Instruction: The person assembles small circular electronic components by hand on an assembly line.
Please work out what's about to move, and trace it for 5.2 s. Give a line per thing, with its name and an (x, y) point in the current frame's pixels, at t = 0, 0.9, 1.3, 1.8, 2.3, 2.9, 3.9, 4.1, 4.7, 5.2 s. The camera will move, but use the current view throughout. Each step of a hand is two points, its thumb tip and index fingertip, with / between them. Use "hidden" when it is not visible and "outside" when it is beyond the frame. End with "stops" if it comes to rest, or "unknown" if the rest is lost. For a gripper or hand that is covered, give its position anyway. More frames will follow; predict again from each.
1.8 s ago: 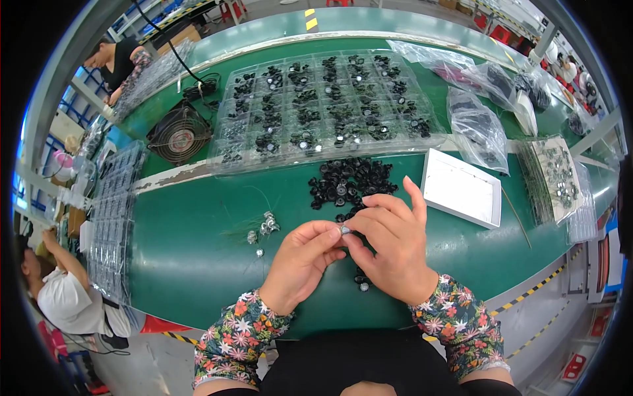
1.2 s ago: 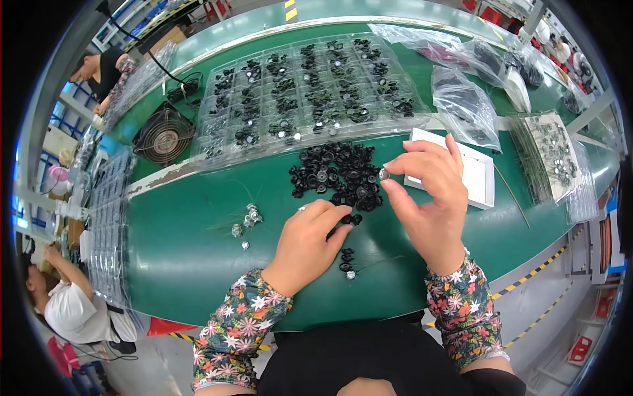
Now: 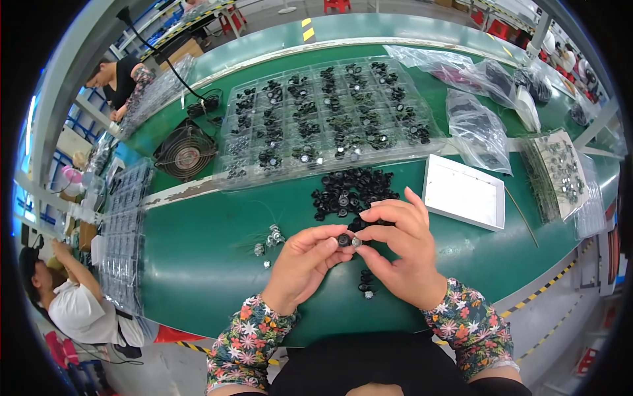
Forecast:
small silver speaker driver with thin wires: (356, 242) (353, 248) (352, 249) (352, 250) (349, 246) (352, 249) (349, 243) (347, 242) (342, 237) (344, 238)
left hand: (334, 244)/(347, 226) (343, 252)/(349, 237) (344, 253)/(351, 238) (347, 256)/(352, 241) (343, 250)/(351, 237) (347, 256)/(355, 240) (351, 250)/(354, 235) (350, 248)/(353, 237) (346, 247)/(352, 225) (348, 249)/(351, 227)

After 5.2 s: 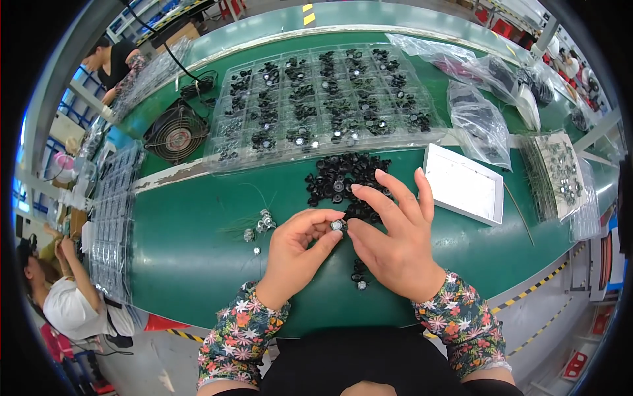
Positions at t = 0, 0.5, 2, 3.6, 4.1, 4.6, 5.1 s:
bunch of assembled black earphone parts: (359, 275) (359, 275) (359, 275) hidden hidden (303, 172) (250, 119)
left hand: (341, 236)/(345, 214) (336, 235)/(344, 211) (337, 241)/(343, 210) (371, 270)/(373, 264) (382, 269)/(381, 257) (371, 286)/(373, 268) (367, 263)/(368, 243)
right hand: (363, 233)/(362, 229) (365, 238)/(365, 232) (430, 212)/(429, 197) (383, 275)/(386, 263) (394, 266)/(401, 265) (329, 156)/(343, 153) (261, 115)/(265, 116)

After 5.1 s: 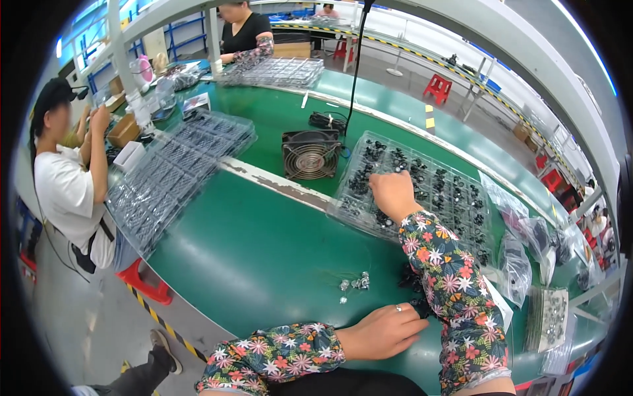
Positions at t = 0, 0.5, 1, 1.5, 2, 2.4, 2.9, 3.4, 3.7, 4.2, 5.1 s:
bunch of silver speaker drivers with wires: (357, 282) (357, 282) (357, 282) (357, 282) (357, 282) (357, 282) (359, 282) (360, 282) (356, 278) (363, 288) (381, 296)
left hand: (421, 338)/(430, 324) (420, 338)/(429, 327) (418, 338)/(426, 329) (418, 338)/(423, 330) (419, 337)/(421, 331) (418, 339)/(422, 331) (375, 273)/(386, 270) (363, 275)/(365, 271) (361, 276)/(362, 270) (365, 285)/(365, 278) (381, 305)/(384, 295)
right hand: (378, 185)/(380, 188) (382, 190)/(376, 187) (380, 194)/(383, 194) (365, 180)/(382, 175) (377, 186)/(377, 183) (379, 184)/(375, 185) (402, 252)/(402, 250) (367, 289)/(371, 284) (365, 290)/(368, 282) (376, 295)/(378, 291) (399, 300)/(403, 299)

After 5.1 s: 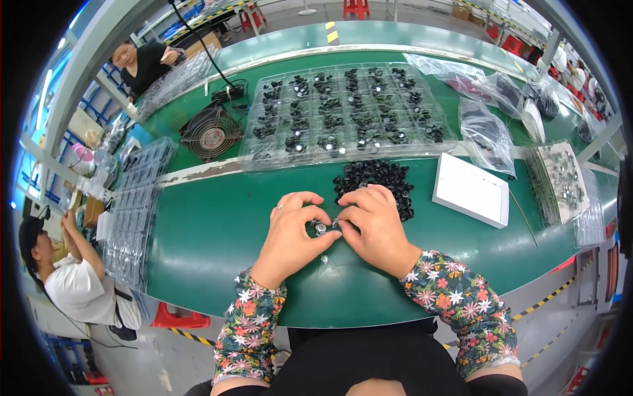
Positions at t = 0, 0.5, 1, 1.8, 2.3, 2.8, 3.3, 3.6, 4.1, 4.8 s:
small silver speaker driver with thin wires: (335, 225) (348, 210) (353, 216) (353, 227) (356, 225) (358, 226) (358, 223) (356, 219) (392, 195) (359, 214)
small silver speaker driver with thin wires: hidden hidden hidden (352, 226) (355, 224) (357, 225) (356, 222) (355, 219) (353, 221) (333, 222)
left hand: (333, 235)/(330, 224) (326, 239)/(328, 228) (355, 224)/(351, 221) (351, 236)/(353, 221) (351, 229)/(355, 220) unknown
right hand: (349, 223)/(350, 220) (360, 214)/(363, 210) (373, 228)/(370, 213) (370, 233)/(370, 221) (371, 232)/(372, 222) (372, 233)/(373, 223) (372, 230)/(373, 224) (369, 228)/(371, 224) (406, 198)/(409, 194) (436, 190)/(442, 183)

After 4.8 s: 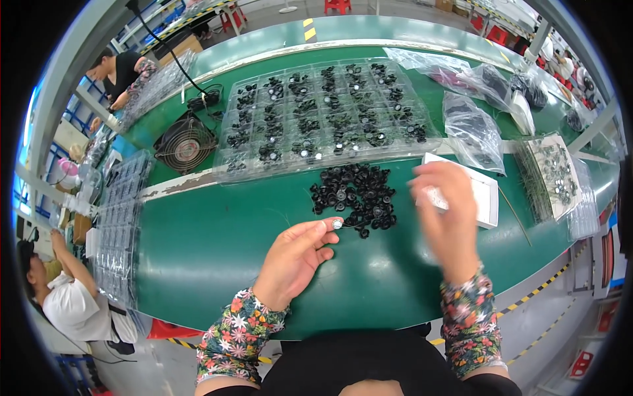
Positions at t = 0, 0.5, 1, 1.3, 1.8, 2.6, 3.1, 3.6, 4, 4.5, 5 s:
small silver speaker driver with thin wires: (337, 224) (350, 223) (378, 207) (404, 195) (380, 213) (351, 235) (349, 236) (350, 239) (351, 241) stops
small silver speaker driver with thin wires: (310, 236) (295, 237) hidden hidden hidden hidden hidden hidden hidden hidden hidden
round black plastic housing: hidden hidden (367, 232) (364, 234) (365, 241) (343, 233) (343, 234) (346, 238) (348, 240) stops
left hand: (321, 225)/(337, 222) (330, 237)/(355, 223) (340, 237)/(343, 207) (365, 242)/(368, 231) (366, 248)/(362, 240) (336, 237)/(347, 221) (333, 236)/(348, 222) (339, 239)/(352, 223) (341, 241)/(351, 230) (345, 248)/(353, 235) (344, 250)/(351, 239)
right hand: (419, 195)/(424, 188) (361, 232)/(367, 224) (386, 216)/(393, 203) (405, 204)/(415, 192) (386, 221)/(393, 210) (360, 242)/(365, 231) (362, 244)/(365, 234) (361, 246)/(364, 237) (363, 248)/(366, 239) (362, 250)/(366, 242) (356, 253)/(368, 244)

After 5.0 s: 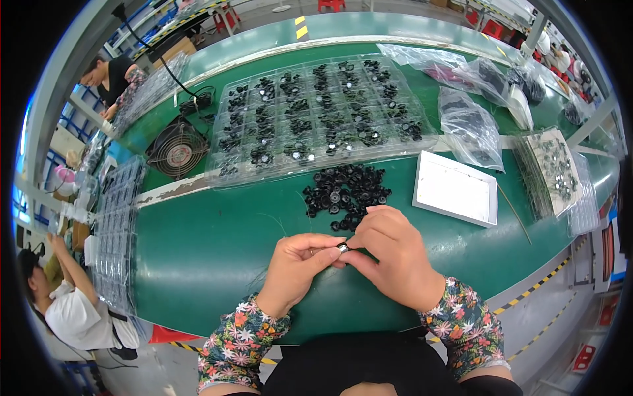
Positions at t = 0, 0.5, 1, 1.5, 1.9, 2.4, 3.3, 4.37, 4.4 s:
small silver speaker driver with thin wires: (342, 247) (337, 247) (336, 242) (334, 238) (331, 237) (328, 236) (326, 240) (360, 279) (359, 279)
round black plastic housing: (342, 247) (339, 246) (338, 248) (336, 237) (334, 240) (331, 236) (327, 240) (362, 280) (361, 280)
left hand: (338, 253)/(345, 242) (332, 248)/(341, 239) (336, 258)/(345, 241) (332, 247)/(339, 228) (334, 244)/(338, 234) (337, 247)/(341, 221) (332, 252)/(337, 229) (362, 288)/(368, 276) (362, 287)/(368, 276)
right hand: (350, 256)/(362, 248) (343, 253)/(356, 243) (345, 250)/(351, 242) (346, 241)/(351, 231) (344, 243)/(347, 239) (350, 240)/(351, 235) (360, 243)/(357, 239) (390, 266)/(389, 262) (389, 270)/(387, 266)

